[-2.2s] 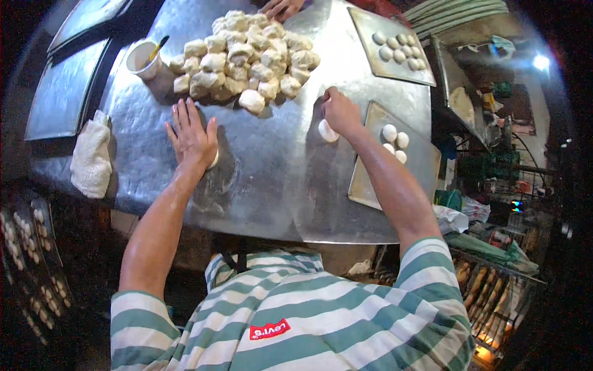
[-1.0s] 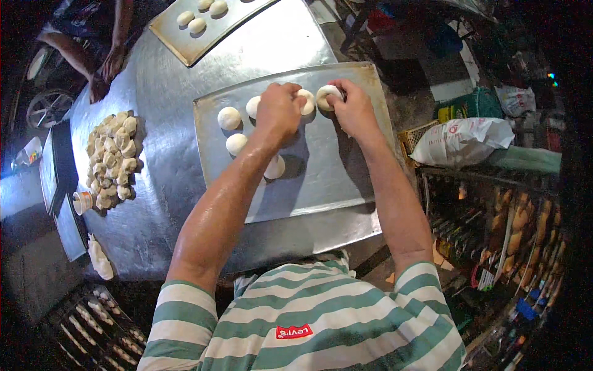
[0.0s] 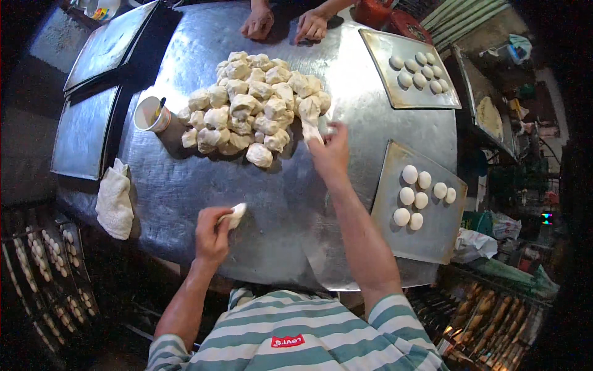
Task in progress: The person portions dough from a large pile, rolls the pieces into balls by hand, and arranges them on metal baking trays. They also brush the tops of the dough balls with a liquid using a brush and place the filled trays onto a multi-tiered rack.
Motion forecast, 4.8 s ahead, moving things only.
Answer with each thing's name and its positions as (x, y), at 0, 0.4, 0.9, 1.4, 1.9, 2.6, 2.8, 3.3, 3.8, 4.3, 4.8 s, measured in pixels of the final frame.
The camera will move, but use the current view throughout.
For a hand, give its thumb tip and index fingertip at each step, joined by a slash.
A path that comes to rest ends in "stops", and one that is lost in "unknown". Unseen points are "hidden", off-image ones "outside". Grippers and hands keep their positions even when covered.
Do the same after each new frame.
dough ball: (233, 215) (225, 225) (233, 219) (234, 198) (212, 182) (223, 210) (213, 177) (209, 185) (221, 208) (209, 197) (220, 207)
dough ball: (312, 132) (319, 223) (316, 204) (314, 189) (323, 179) (315, 205) (335, 181) (332, 188) (322, 201) (338, 182) (342, 182)
left hand: (227, 218)/(230, 211) (228, 222)/(232, 213) (232, 209)/(237, 192) (228, 191)/(239, 174) (215, 177)/(224, 161) (217, 200)/(227, 188) (215, 175)/(223, 162) (219, 181)/(223, 166) (229, 192)/(234, 179) (216, 187)/(208, 183) (219, 171)/(204, 151)
right hand: (315, 139)/(327, 129) (313, 217)/(315, 211) (301, 194)/(301, 187) (298, 187)/(294, 178) (306, 176)/(303, 170) (302, 199)/(300, 193) (316, 179)/(315, 171) (324, 182)/(322, 173) (324, 185)/(320, 178) (331, 177)/(334, 167) (340, 150)/(341, 150)

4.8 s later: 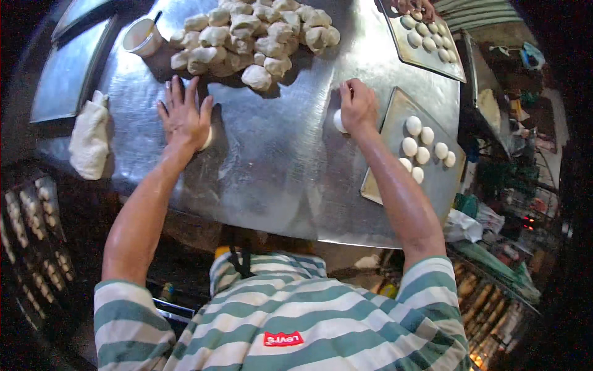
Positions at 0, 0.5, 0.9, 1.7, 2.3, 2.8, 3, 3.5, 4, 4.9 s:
dough ball: (204, 136) (210, 136) (191, 136) (427, 167) (436, 171) stops
dough ball: (343, 121) (347, 126) (339, 132) (438, 173) (445, 180) stops
dough ball: (257, 78) (257, 78) (257, 78) (257, 78) (252, 76) (196, 179) (221, 138) (240, 144) (246, 127) (236, 104)
dough ball: hidden hidden hidden hidden hidden (348, 167) (315, 176) (315, 147) (330, 126) (344, 110)
left hand: (208, 98)/(194, 76) (214, 98)/(199, 75) (189, 137)/(183, 123) (426, 164)/(423, 151) (257, 79)/(246, 56) (200, 183)/(204, 163) (237, 139)/(238, 125) (255, 141)/(261, 121) (251, 128)/(263, 108) (249, 105)/(261, 88)
right hand: (342, 88)/(342, 90) (350, 77)/(358, 71) (341, 135)/(348, 123) (439, 170)/(448, 162) (352, 113)/(359, 102) (348, 160)/(349, 152) (316, 163)/(317, 158) (317, 139)/(314, 133) (326, 119)/(321, 111) (341, 106)/(337, 95)

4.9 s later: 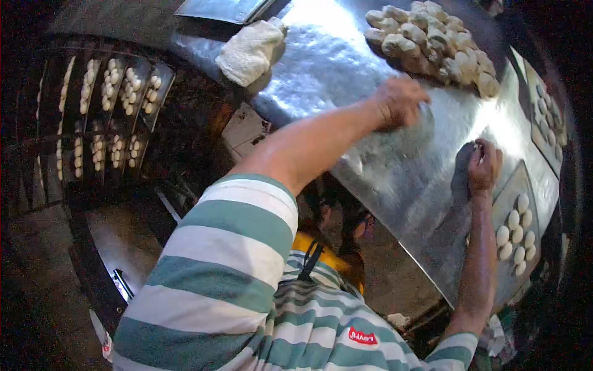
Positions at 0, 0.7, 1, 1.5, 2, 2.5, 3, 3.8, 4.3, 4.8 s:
dough ball: (406, 100) (401, 122) (388, 97) (385, 114) (377, 109) (375, 122) (378, 122) (504, 264) (509, 267) (510, 266)
dough ball: (481, 155) (465, 152) (481, 152) (467, 160) (481, 157) (474, 162) (477, 165) (506, 272) (509, 273) (512, 275)
left hand: (413, 109)/(428, 100) (391, 124)/(407, 119) (388, 95)/(399, 88) (387, 107)/(400, 99) (383, 104)/(372, 96) (387, 89)/(376, 60) (386, 94)/(376, 66) (502, 260)/(505, 248) (510, 257)/(517, 240) (363, 132)/(366, 105)
right hand: (480, 150)/(479, 138) (465, 155)/(464, 144) (476, 151)/(476, 138) (469, 148)/(469, 137) (473, 152)/(479, 145) (482, 131)/(483, 134) (488, 128)/(497, 127) (504, 272)/(512, 267) (509, 252)/(524, 248) (514, 242)/(531, 241)

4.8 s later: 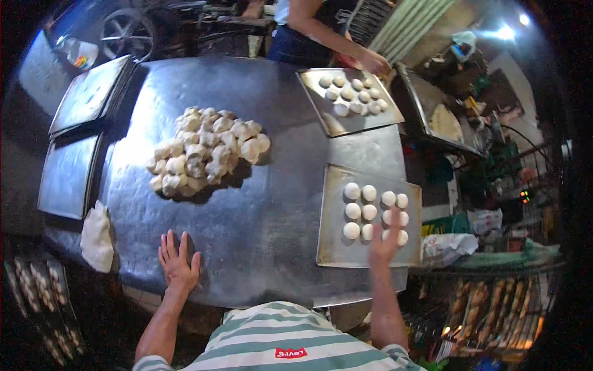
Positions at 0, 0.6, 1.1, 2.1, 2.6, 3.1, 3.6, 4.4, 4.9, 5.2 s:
metal baking tray: (370, 219) (370, 219) (370, 219) (370, 219) (370, 219) (370, 219) (370, 219) (370, 219) (373, 219) (357, 245)
white plastic cup: (343, 105) (343, 105) (318, 154) (363, 186) (351, 189) (300, 201) (300, 221) (309, 150) (312, 143) (312, 143)
yellow-handled pastry brush: hidden (316, 102) (304, 163) (380, 205) (427, 217) (426, 237) (423, 258) (311, 157) (313, 142) (313, 142)
left hand: (197, 253)/(187, 234) (209, 244)/(202, 230) (313, 173)/(303, 134) (333, 197)/(331, 163) (321, 199)/(314, 163) (288, 213)/(275, 176) (286, 227)/(268, 192) (310, 167)/(292, 135) (310, 223)/(297, 210) (293, 251)/(287, 243)
right hand: (373, 227)/(390, 211) (277, 270)/(273, 251) (327, 270)/(328, 261) (393, 207)/(383, 207) (423, 221)/(423, 218) (424, 239)/(424, 238) (420, 259)/(418, 259) (350, 280)/(359, 266) (420, 240)/(415, 241) (412, 260)/(406, 258)

